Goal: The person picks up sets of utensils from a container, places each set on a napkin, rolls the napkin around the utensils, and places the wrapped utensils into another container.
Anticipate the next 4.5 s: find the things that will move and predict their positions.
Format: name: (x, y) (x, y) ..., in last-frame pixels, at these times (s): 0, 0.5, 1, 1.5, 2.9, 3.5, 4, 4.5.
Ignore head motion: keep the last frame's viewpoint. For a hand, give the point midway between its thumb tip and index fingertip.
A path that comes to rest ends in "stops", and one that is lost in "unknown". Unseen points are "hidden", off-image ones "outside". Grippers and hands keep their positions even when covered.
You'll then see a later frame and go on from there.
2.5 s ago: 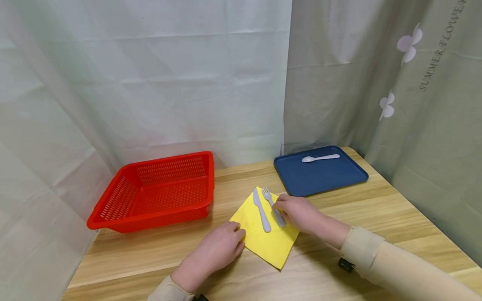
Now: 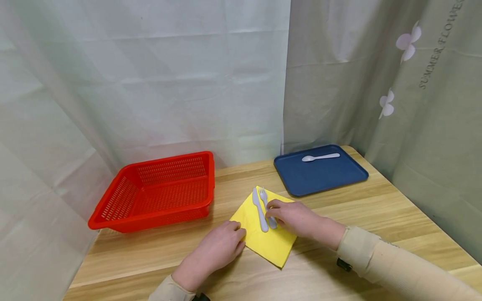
right hand: (264, 221) (265, 221) (266, 215) (266, 203) (292, 172) (304, 165) (311, 163) (314, 163)

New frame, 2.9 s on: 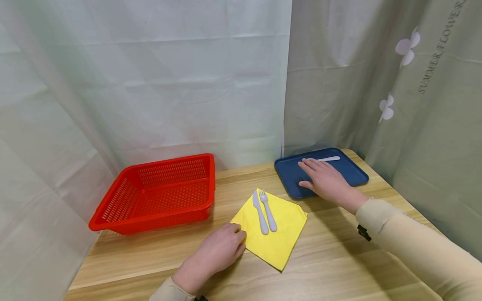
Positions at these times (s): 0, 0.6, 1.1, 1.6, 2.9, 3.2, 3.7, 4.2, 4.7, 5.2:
right hand: (293, 174) (305, 167) (311, 165) (314, 166) (316, 163) (315, 165) (316, 167) stops

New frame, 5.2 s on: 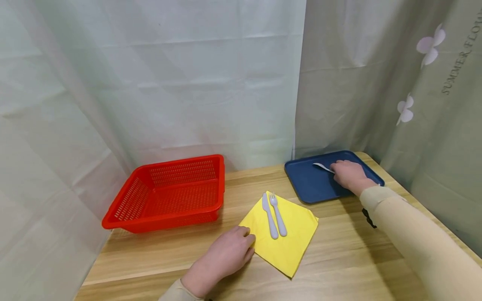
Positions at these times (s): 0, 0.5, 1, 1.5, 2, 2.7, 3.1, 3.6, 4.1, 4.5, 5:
white plastic spoon: (330, 171) (329, 171) (326, 170) (321, 172) (313, 176) (304, 182) (300, 186) (296, 191) (293, 195) (293, 198) (290, 203)
right hand: (328, 173) (328, 175) (325, 172) (319, 176) (311, 180) (302, 187) (297, 191) (293, 197) (290, 201) (288, 205) (284, 210)

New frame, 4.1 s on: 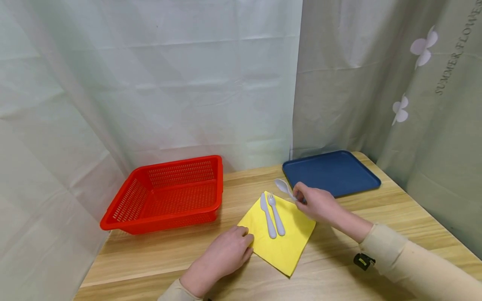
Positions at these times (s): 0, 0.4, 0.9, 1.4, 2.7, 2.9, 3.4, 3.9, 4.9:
white plastic spoon: (291, 195) (290, 198) (288, 203) (286, 208) stops
right hand: (288, 201) (286, 204) (282, 210) (278, 214) stops

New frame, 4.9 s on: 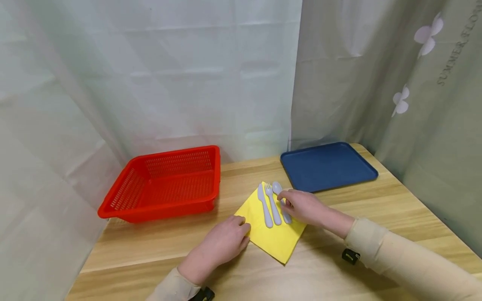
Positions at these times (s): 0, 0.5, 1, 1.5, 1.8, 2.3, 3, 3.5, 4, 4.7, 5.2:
yellow napkin: (273, 222) (273, 222) (273, 222) (273, 222) (273, 222) (272, 222) (273, 221) (273, 220) (273, 218) (274, 212) (273, 210)
left hand: (239, 237) (244, 236) (253, 242) (256, 250) (256, 251) (257, 251) (258, 251) (260, 253) (258, 236) (256, 219) (255, 213)
right hand: (273, 205) (278, 212) (281, 226) (284, 245) (286, 248) (286, 249) (283, 244) (282, 237) (280, 231) (279, 222) (279, 214)

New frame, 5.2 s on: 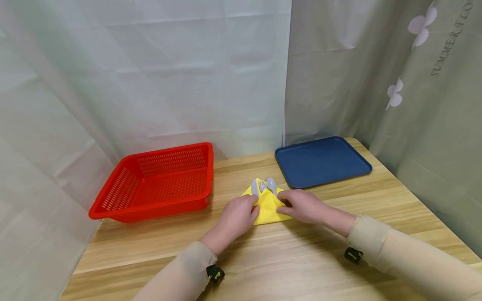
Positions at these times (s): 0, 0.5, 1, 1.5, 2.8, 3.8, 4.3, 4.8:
left hand: (249, 210) (247, 209) (245, 209) (245, 209) (266, 225) (271, 224) stops
right hand: (273, 211) (271, 205) (270, 207) (271, 209) (271, 209) (279, 212) (285, 215) (293, 218)

